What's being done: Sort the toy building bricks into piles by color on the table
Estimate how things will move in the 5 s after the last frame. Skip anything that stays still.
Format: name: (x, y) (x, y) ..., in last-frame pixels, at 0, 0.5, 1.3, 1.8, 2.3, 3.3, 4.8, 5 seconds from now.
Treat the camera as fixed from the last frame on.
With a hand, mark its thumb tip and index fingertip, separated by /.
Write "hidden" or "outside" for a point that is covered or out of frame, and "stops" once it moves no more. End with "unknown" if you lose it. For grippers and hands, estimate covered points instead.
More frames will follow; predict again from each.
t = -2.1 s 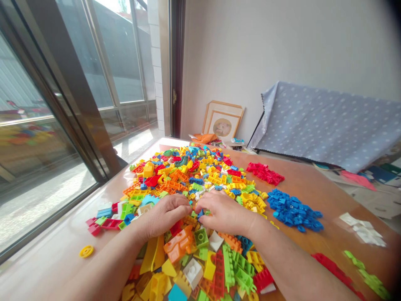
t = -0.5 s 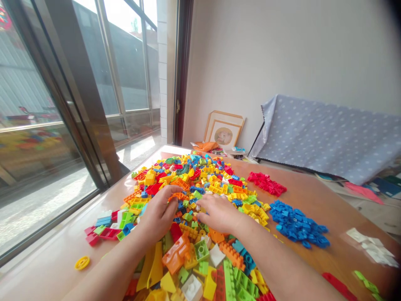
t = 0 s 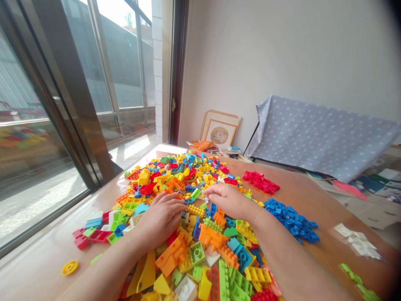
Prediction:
right hand: (211, 198)/(203, 197) (220, 188)/(213, 182) (214, 220)/(208, 209) (222, 184)/(218, 186) (232, 194)/(231, 194) (240, 183)/(235, 182) (235, 188)/(231, 188) (235, 191)/(231, 189)

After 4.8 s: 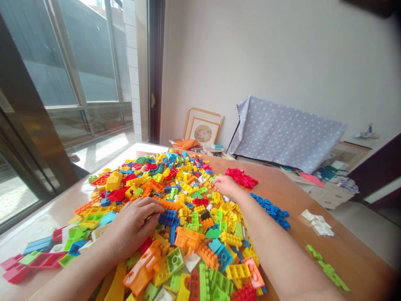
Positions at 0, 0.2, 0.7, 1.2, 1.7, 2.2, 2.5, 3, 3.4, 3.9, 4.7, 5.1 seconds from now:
small red brick: hidden hidden hidden hidden hidden hidden (211, 171) (289, 216) (297, 251) hidden hidden hidden
right hand: (217, 186)/(213, 186) (217, 189)/(213, 188) (201, 179)/(197, 178) (189, 200)/(182, 196) (197, 176)/(196, 174) (199, 178)/(200, 179) (211, 176)/(209, 175) (292, 222)/(287, 216) (304, 261)/(297, 257) (293, 232)/(285, 228) (179, 187)/(173, 189) (189, 183)/(184, 183)

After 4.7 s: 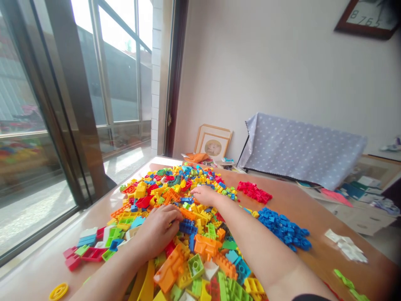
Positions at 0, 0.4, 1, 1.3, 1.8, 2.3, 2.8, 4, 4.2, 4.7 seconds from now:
small lime green brick: hidden hidden hidden hidden (240, 207) (346, 280) (344, 276) hidden hidden hidden
small red brick: hidden hidden hidden hidden hidden hidden hidden hidden (237, 192) (300, 230)
right hand: (195, 197)/(189, 199) (204, 194)/(199, 194) (196, 193)/(194, 193) (197, 193)/(197, 194) (245, 209)/(244, 212) (354, 281)/(352, 284) (345, 291)/(342, 294) (237, 200)/(235, 198) (238, 199)/(237, 199) (300, 232)/(298, 229)

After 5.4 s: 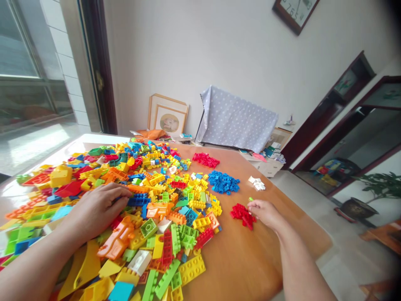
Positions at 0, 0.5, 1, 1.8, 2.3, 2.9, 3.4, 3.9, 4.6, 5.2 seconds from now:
right hand: (250, 208)/(248, 208) (223, 183)/(220, 181) (175, 163)/(174, 157) (185, 166)/(182, 166) (169, 159)/(171, 151) (172, 170)/(171, 169) (162, 153)/(160, 152) (141, 176)/(143, 168) (172, 157)/(169, 155) (171, 165)/(168, 163)

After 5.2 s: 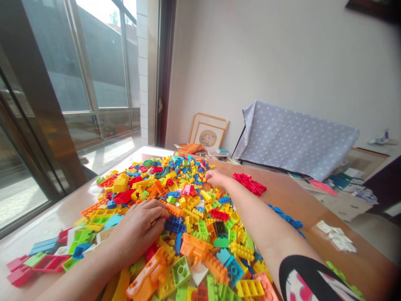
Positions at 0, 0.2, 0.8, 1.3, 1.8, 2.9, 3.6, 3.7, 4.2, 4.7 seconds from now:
few small red bricks: hidden hidden hidden hidden hidden (213, 176) (341, 280) (344, 296) (338, 295) (338, 295)
right hand: (208, 183)/(206, 180) (211, 179)/(210, 178) (211, 184)/(209, 184) (211, 186)/(209, 185) (213, 186)/(212, 187) (214, 179)/(215, 178) (344, 279)/(347, 277) (347, 290)/(350, 291) (341, 287)/(331, 279) (351, 286)/(340, 277)

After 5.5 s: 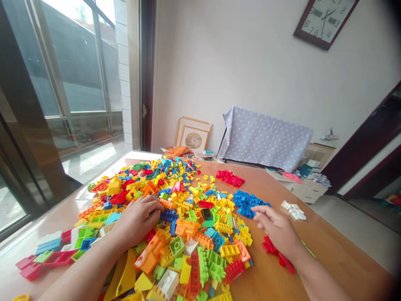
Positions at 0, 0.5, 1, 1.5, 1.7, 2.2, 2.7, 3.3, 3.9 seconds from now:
right hand: (258, 215)/(253, 211) (207, 185)/(203, 184) (193, 181)/(188, 178) (198, 182)/(197, 182) (191, 181)/(189, 180) (193, 179)/(193, 179) (196, 183)/(196, 183) (198, 187)/(197, 186) (222, 190)/(222, 192)

